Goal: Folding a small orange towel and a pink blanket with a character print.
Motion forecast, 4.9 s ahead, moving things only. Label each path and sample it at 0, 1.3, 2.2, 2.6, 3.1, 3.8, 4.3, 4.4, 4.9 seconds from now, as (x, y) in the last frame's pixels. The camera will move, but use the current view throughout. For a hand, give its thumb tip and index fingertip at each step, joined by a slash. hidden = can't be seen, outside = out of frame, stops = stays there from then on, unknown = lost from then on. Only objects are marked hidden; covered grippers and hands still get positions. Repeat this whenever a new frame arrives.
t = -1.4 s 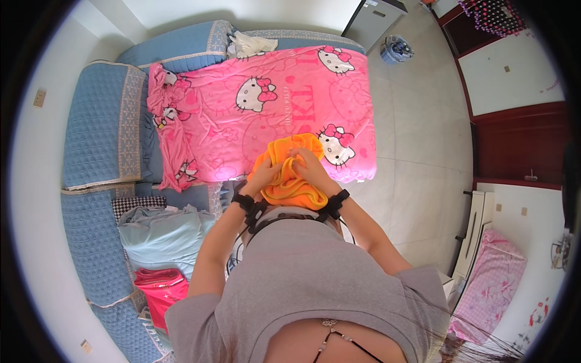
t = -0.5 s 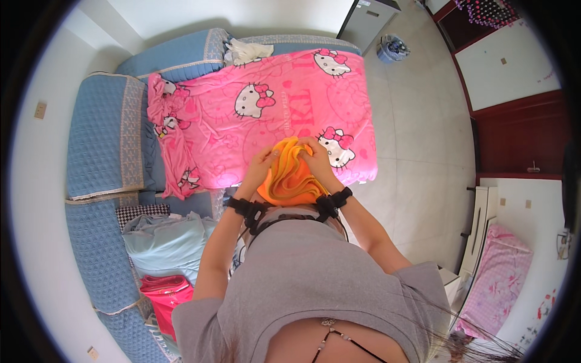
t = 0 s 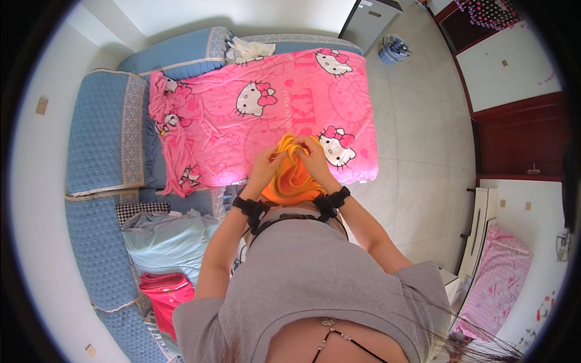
small orange towel: (291, 174) (294, 176) (295, 173) (297, 175) (293, 144) (312, 95) (328, 96) (338, 142) (344, 259)
left hand: (287, 152)/(289, 146) (286, 158)/(285, 149) (283, 151)/(286, 152) (286, 159)/(287, 157) (268, 149)/(264, 137) (129, 72)/(134, 60) (83, 175)/(77, 161) (79, 220)/(73, 210) unknown
right hand: (299, 149)/(298, 141) (300, 151)/(297, 140) (295, 156)/(295, 150) (294, 153)/(293, 144) (307, 98)/(310, 83) (506, 61)/(511, 59) (505, 87)/(516, 81) (521, 118)/(528, 107) (541, 265)/(543, 264)

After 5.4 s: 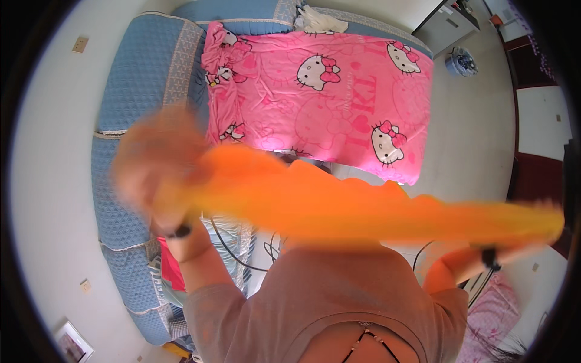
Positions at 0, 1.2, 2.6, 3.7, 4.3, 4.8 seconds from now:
small orange towel: (336, 207) (315, 127) (318, 121) (314, 135) (321, 134) (320, 123)
left hand: (150, 243)/(162, 248) (246, 180)/(251, 177) (276, 162)/(270, 161) (270, 141)/(271, 142) (294, 150)/(292, 154) (303, 116)/(307, 115)
right hand: (546, 243)/(557, 228) (379, 179)/(379, 173) (354, 160)/(358, 170) (358, 146)/(358, 146) (350, 172)/(355, 177) (342, 132)/(329, 138)

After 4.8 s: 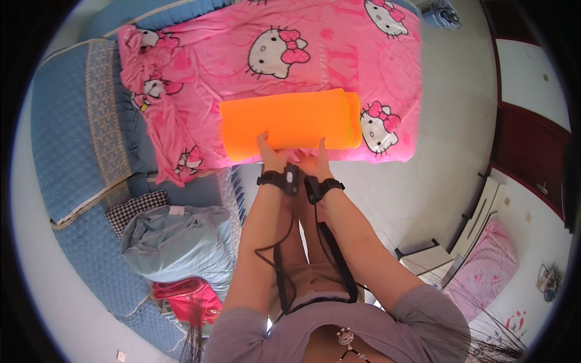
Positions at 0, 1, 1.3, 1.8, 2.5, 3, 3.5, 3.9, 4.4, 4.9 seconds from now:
small orange towel: (290, 123) (238, 196) (198, 245) (167, 345) (209, 326) stops
pink Hello Kitty blanket: (280, 80) (280, 80) (280, 80) (280, 80) (280, 80) (280, 80) (280, 80) (280, 80) (280, 80) (261, 84)
left hand: (270, 131)/(274, 126) (230, 243)/(227, 231) (208, 283)/(201, 271) outside/(192, 362) (228, 277)/(227, 276) (193, 237)/(186, 238) (237, 195)/(239, 193) (216, 196)/(217, 194) (191, 168)/(190, 165) (198, 146)/(181, 143)
right hand: (324, 137)/(307, 143) (297, 160)/(286, 154) (218, 217)/(210, 209) (164, 339)/(156, 331) (332, 185)/(335, 188) (344, 216)/(343, 212) (379, 183)/(376, 180) (359, 188)/(357, 184) (323, 242)/(323, 235) (259, 258)/(264, 254)

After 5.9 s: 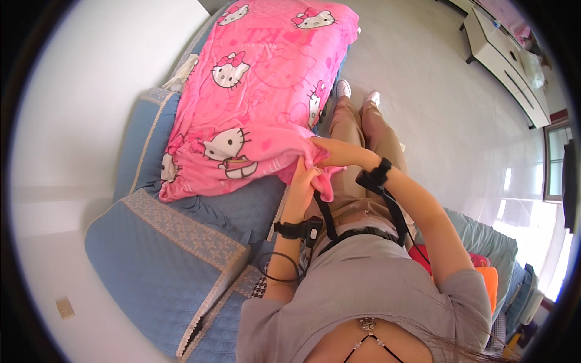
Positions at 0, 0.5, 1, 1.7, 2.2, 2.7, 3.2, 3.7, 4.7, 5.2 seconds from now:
pink Hello Kitty blanket: (259, 91) (261, 94) (250, 98) (260, 101) (254, 106) (258, 100) (265, 98) (263, 102) (279, 101) (282, 93)
left hand: (317, 166)/(316, 150) (291, 170)/(295, 170) (314, 154)/(309, 152) (258, 174)/(247, 162) (286, 201)/(276, 203) (294, 163)/(298, 162) (330, 158)/(332, 150) (254, 167)/(256, 163) (152, 204)/(144, 200) (260, 159)/(259, 143)
right hand: (321, 159)/(309, 137) (360, 124)/(358, 122) (368, 98)/(364, 89) (352, 152)/(353, 144) (373, 129)/(371, 111) (363, 143)/(354, 137) (352, 155)/(349, 141) (393, 137)/(384, 127) (487, 136)/(488, 127) (398, 158)/(393, 142)

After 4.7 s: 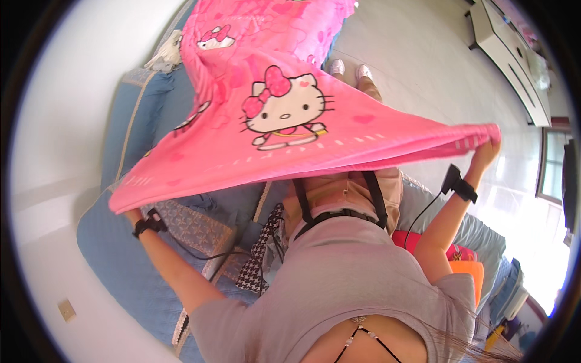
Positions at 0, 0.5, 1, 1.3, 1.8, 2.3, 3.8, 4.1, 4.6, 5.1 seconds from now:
pink Hello Kitty blanket: (263, 77) (276, 67) (273, 60) (264, 62) (267, 60) (269, 59) (256, 89) (279, 89) (264, 106) (272, 98)
left hand: (138, 193)/(129, 189) (242, 141)/(240, 124) (372, 142)/(373, 128) (360, 140)/(357, 134) (324, 106)/(327, 98) (377, 129)/(376, 120) (285, 138)/(287, 127) (226, 177)/(224, 173) (156, 173)/(158, 168) (133, 209)/(134, 202)
right hand: (486, 129)/(488, 120) (389, 142)/(384, 125) (391, 145)/(401, 131) (374, 142)/(378, 133) (452, 136)/(450, 128) (384, 134)/(388, 119) (525, 133)/(526, 129) (551, 186)/(552, 181) (548, 115)/(549, 115) (558, 160)/(555, 146)

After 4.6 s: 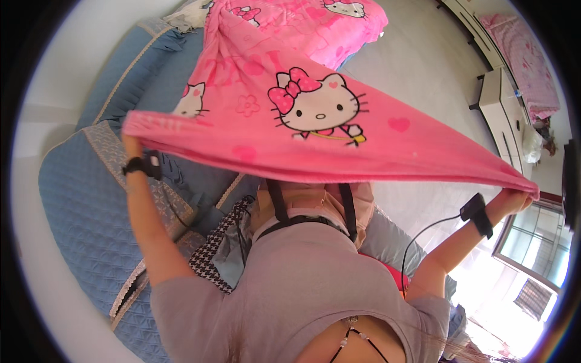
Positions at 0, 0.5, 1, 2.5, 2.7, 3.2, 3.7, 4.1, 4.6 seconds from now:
pink Hello Kitty blanket: (286, 91) (303, 85) (299, 55) (314, 131) (318, 123) (323, 108) (305, 128) (293, 140) (283, 133)
left hand: (144, 122)/(148, 117) (110, 150)/(113, 143) (322, 93)/(338, 83) (184, 198)/(185, 193) (224, 178)/(220, 171) (263, 106)/(260, 111) (137, 166)/(126, 168) (200, 117)/(193, 107) (260, 104)/(257, 102)
right hand: (533, 188)/(533, 188) (530, 229)/(531, 216) (415, 143)/(410, 134) (494, 276)/(495, 274) (488, 268)/(489, 266) (473, 285)/(478, 280) (472, 216)/(484, 217) (474, 236)/(481, 234) (381, 173)/(383, 165)

